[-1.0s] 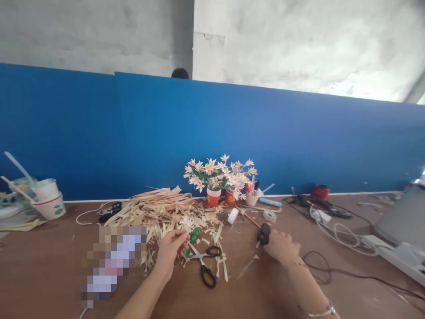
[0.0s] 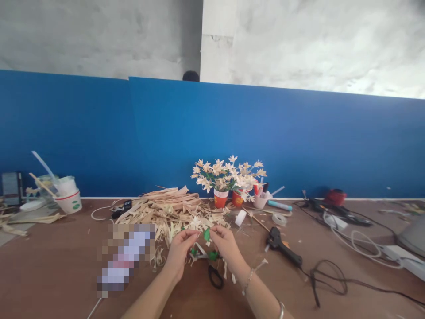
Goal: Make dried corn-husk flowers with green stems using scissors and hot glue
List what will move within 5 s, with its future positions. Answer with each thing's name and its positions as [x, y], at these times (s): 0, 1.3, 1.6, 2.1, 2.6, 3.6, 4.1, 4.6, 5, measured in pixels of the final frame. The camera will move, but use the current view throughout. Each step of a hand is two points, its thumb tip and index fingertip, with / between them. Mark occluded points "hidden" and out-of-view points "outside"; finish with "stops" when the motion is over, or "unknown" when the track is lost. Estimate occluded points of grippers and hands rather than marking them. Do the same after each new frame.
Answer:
corn-husk flower with green tape stem: [203, 234] [203, 240] [208, 241] [208, 246] [208, 246] [206, 243] [204, 239] stops
left hand: [198, 234]/[199, 233] [200, 238]/[200, 237] [202, 240]/[201, 240] [208, 248]/[205, 247] [208, 249]/[205, 249] [209, 247]/[205, 249] [212, 247]/[209, 250] [199, 237]/[199, 240] [201, 239]/[200, 244]
right hand: [208, 230]/[208, 237] [206, 238]/[208, 239] [210, 232]/[212, 238] [206, 235]/[211, 240] [205, 236]/[210, 240] [208, 236]/[207, 241] [208, 235]/[208, 243] [215, 234]/[211, 225] [212, 240]/[205, 237]

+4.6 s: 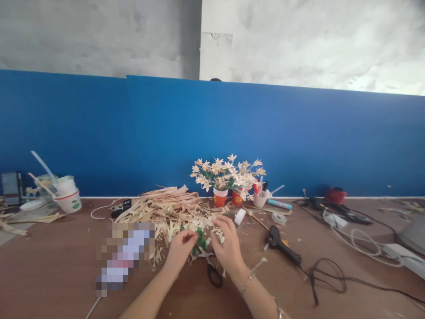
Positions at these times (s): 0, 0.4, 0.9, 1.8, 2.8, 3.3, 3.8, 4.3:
right hand: [215, 233]/[210, 224] [212, 239]/[205, 236] [210, 240]/[204, 235] [205, 247]/[202, 239] [208, 244]/[204, 241] [206, 244]/[205, 247] [207, 245]/[206, 248] [205, 246]/[204, 241]

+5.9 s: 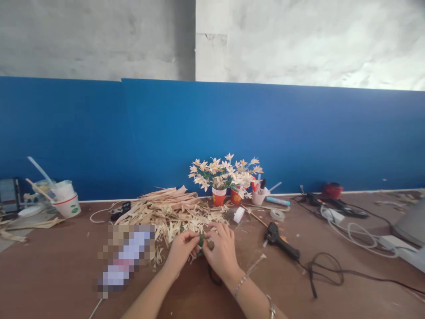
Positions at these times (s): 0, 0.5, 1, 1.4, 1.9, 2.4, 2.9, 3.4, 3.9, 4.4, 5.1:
corn-husk flower with green tape stem: [201, 240] [202, 241] [202, 243] [203, 246] [200, 244] [201, 244] [202, 247] [201, 247] [200, 248] [203, 250] [199, 247]
right hand: [208, 241]/[205, 239] [208, 240]/[205, 238] [204, 243]/[204, 245] [205, 244]/[203, 247] [206, 245]/[204, 241] [207, 243]/[205, 244] [206, 249]/[206, 251] [207, 244]/[205, 246] [205, 245]/[204, 248] [205, 252]/[205, 253] [207, 244]/[203, 244]

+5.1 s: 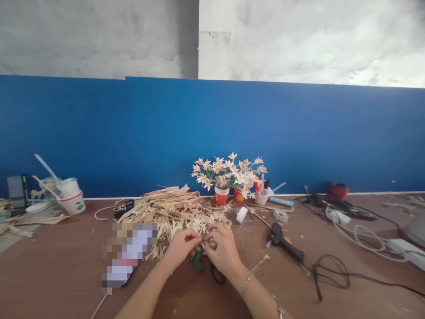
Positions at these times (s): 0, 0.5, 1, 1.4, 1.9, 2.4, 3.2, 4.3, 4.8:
right hand: [209, 243]/[206, 243] [204, 246]/[206, 248] [205, 243]/[205, 240] [210, 243]/[206, 244] [204, 249]/[206, 250] [205, 251]/[207, 252] [205, 247]/[205, 250] unknown

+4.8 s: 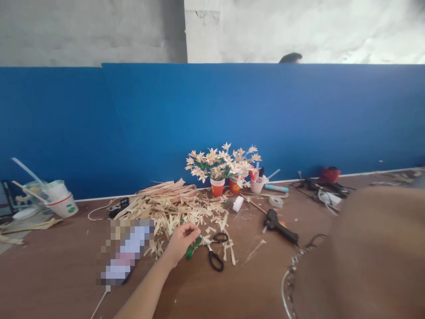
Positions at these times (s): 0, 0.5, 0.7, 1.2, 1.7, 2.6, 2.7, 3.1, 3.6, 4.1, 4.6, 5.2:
corn-husk flower with green tape stem: [197, 241] [196, 239] [195, 238] [199, 238] [199, 240] [200, 241] [201, 242] [199, 238] [199, 238] [201, 237] [201, 237] [200, 233]

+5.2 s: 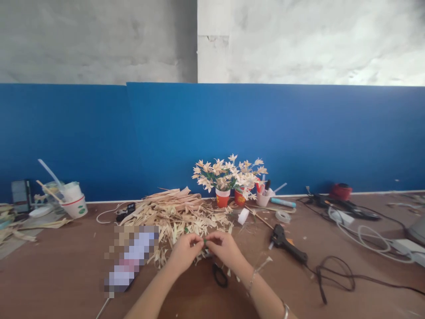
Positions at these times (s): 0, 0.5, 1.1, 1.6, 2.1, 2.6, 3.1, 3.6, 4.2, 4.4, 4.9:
black hot glue gun: [285, 243] [285, 243] [285, 243] [285, 243] [285, 243] [280, 236] [283, 234] [245, 226] [226, 246] stops
corn-husk flower with green tape stem: [204, 244] [205, 244] [205, 246] [205, 242] [212, 250] [213, 250] [213, 249] [209, 244] stops
right hand: [205, 242]/[204, 242] [209, 240]/[207, 243] [206, 242]/[207, 245] [208, 244]/[208, 246] [250, 242]/[252, 246] [292, 246]/[287, 237] [286, 236]/[284, 236] [237, 228]/[238, 229] [223, 250]/[227, 255] stops

